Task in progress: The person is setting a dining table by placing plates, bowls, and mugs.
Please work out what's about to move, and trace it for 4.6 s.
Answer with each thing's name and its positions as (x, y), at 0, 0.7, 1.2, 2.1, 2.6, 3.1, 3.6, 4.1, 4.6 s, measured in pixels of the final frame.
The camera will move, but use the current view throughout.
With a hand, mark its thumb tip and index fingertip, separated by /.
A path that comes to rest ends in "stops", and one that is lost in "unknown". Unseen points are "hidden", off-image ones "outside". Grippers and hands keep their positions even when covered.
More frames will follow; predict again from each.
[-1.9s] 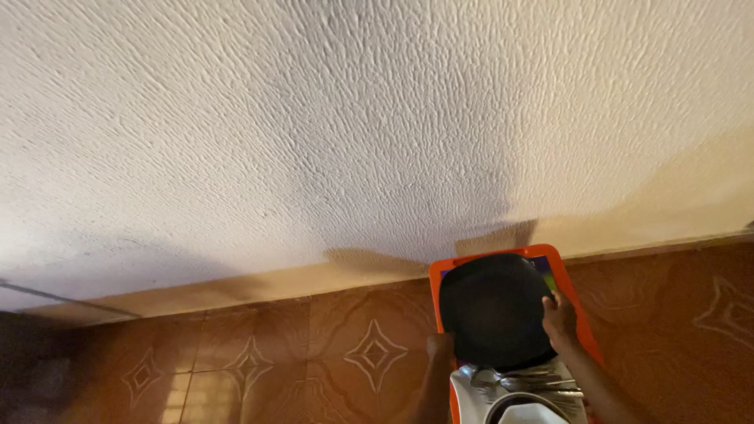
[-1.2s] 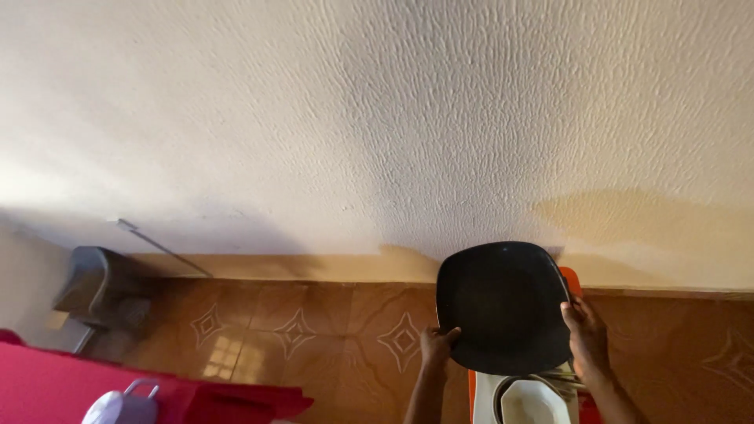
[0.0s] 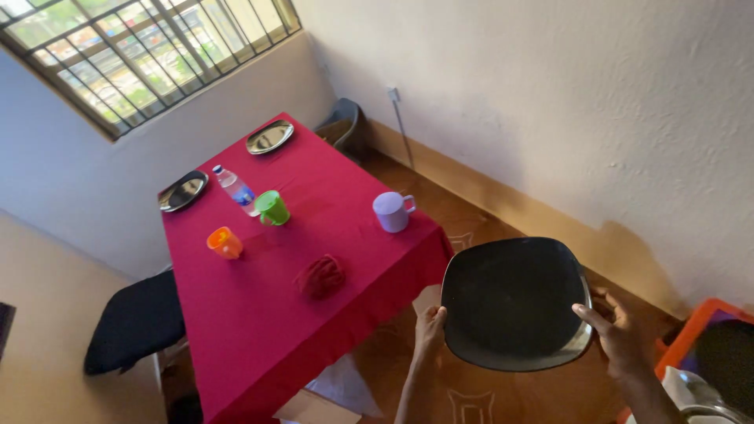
black square plate: (516, 304) (389, 299) (329, 280) (248, 304) (238, 308) (244, 309) (233, 305) stops
left hand: (442, 306)/(448, 308) (326, 317)/(330, 316) (278, 312)/(278, 309) (205, 340)/(204, 335) (190, 342)/(192, 333) (197, 342)/(195, 333) (211, 321)/(182, 311) (221, 318)/(198, 310) (219, 318)/(198, 309)
right hand: (578, 307)/(582, 290) (423, 288)/(425, 273) (355, 256)/(352, 246) (264, 277)/(262, 267) (254, 287)/(253, 276) (261, 289)/(261, 278) (249, 293)/(256, 265) (247, 294)/(245, 277) (256, 283)/(249, 273)

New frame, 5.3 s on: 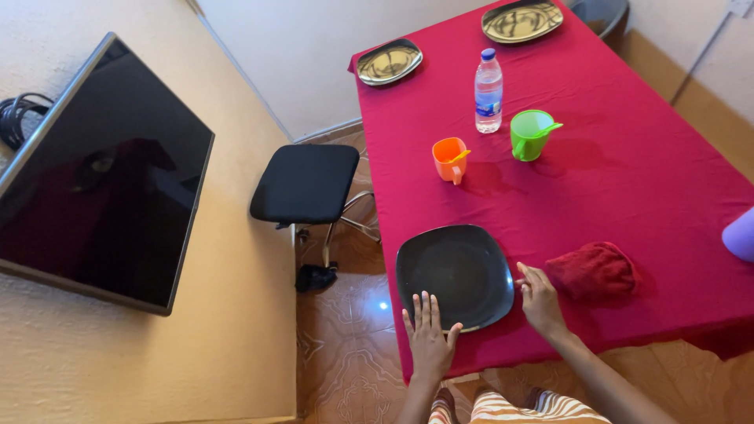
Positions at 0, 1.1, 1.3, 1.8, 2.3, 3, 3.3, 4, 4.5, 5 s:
lilac plastic mug: (741, 236) (741, 236) (741, 236) (741, 236) (741, 236) (741, 236) (741, 236) outside (605, 163) (512, 152)
left hand: (460, 322)/(430, 296) (637, 392)/(611, 339) outside/(667, 367) outside outside outside (751, 288)/outside outside (626, 189)/(614, 151) (525, 168)/(509, 143)
right hand: (525, 283)/(519, 261) (717, 382)/(721, 355) outside outside outside outside outside outside (607, 186)/(616, 137) (515, 167)/(511, 134)

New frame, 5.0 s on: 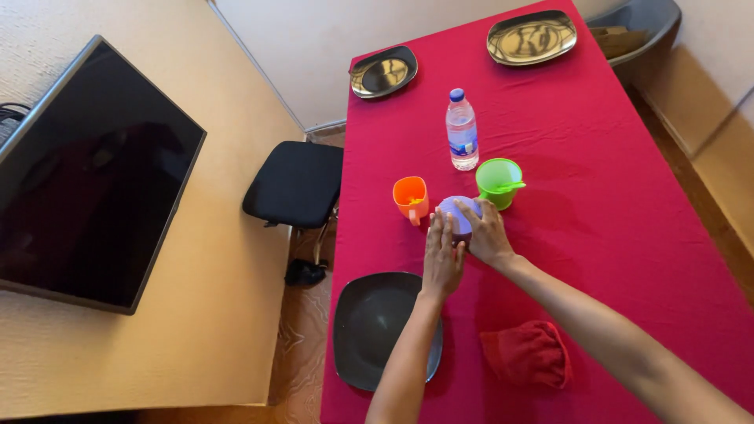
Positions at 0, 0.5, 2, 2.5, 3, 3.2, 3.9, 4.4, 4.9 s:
lilac plastic mug: (457, 217) (453, 214) (428, 241) stops
left hand: (462, 242)/(447, 213) (446, 244)/(439, 210) (712, 419)/(721, 363) outside outside unknown
right hand: (459, 234)/(456, 199) (454, 226)/(451, 198) (716, 404)/outside outside unknown

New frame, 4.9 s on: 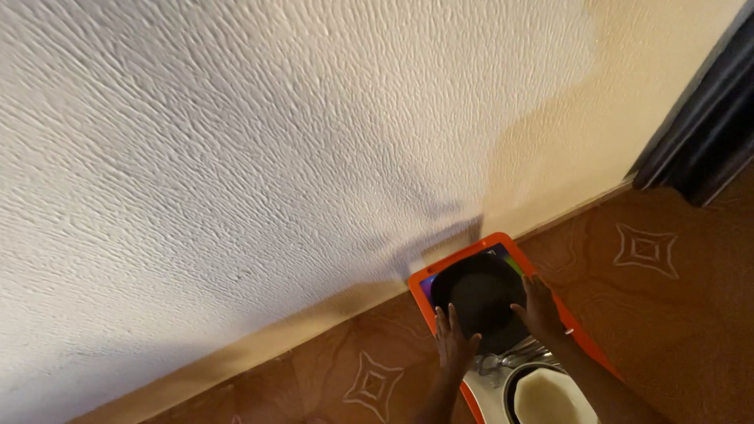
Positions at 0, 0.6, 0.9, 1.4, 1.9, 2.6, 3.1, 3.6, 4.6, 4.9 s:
black square plate: (482, 303) (479, 304) (482, 308) (479, 306) (476, 307) (471, 382) outside outside outside outside
left hand: (480, 336)/(448, 302) (458, 321)/(431, 302) (455, 319)/(431, 310) (440, 314)/(414, 311) (420, 331)/(406, 320) outside outside outside outside outside
right hand: (511, 305)/(526, 273) (518, 301)/(528, 285) (524, 301)/(532, 290) (524, 291)/(526, 279) (532, 301)/(531, 281) (545, 412)/(546, 352) outside outside outside outside

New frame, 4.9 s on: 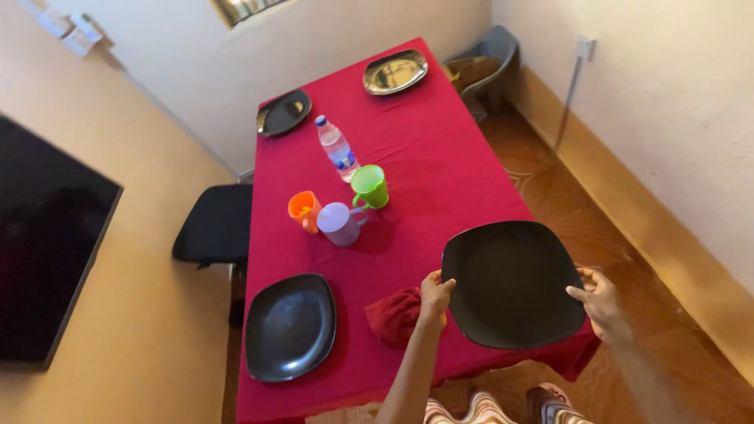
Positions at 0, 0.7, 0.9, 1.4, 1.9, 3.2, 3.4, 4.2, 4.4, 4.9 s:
black square plate: (514, 284) (490, 262) (484, 262) (485, 260) (491, 259) (490, 269) stops
left hand: (454, 281)/(451, 270) (437, 266)/(437, 256) (433, 266)/(432, 256) (432, 264)/(422, 255) (493, 266)/(452, 251) (470, 287)/(439, 261) (474, 289)/(446, 261) (611, 380)/(595, 328) outside/(649, 375) outside
right hand: (567, 288)/(569, 269) (540, 258)/(538, 249) (533, 255)/(532, 247) (533, 256)/(533, 249) (539, 257)/(540, 232) (530, 271)/(544, 244) (536, 283)/(553, 257) outside outside outside

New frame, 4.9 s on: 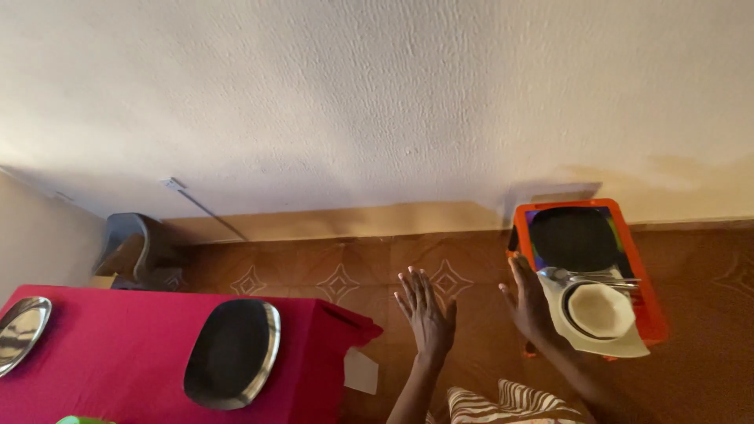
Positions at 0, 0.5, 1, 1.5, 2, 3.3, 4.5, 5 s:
black square plate: (574, 239) (574, 239) (574, 239) (574, 239) (567, 226) (563, 230) (482, 273) (356, 280)
left hand: (455, 297)/(420, 271) (577, 303)/(541, 265) (598, 284)/(572, 245) (580, 241)/(550, 211) (554, 225)/(527, 208) (527, 229)/(525, 227) (447, 317)/(426, 296) (310, 345)/(296, 331)
right hand: (502, 285)/(513, 257) (642, 291)/(662, 262) (693, 279)/(720, 253) (659, 246)/(681, 224) (611, 230)/(632, 220) (621, 233)/(622, 222) (554, 286)/(545, 254) (406, 273)/(398, 245)

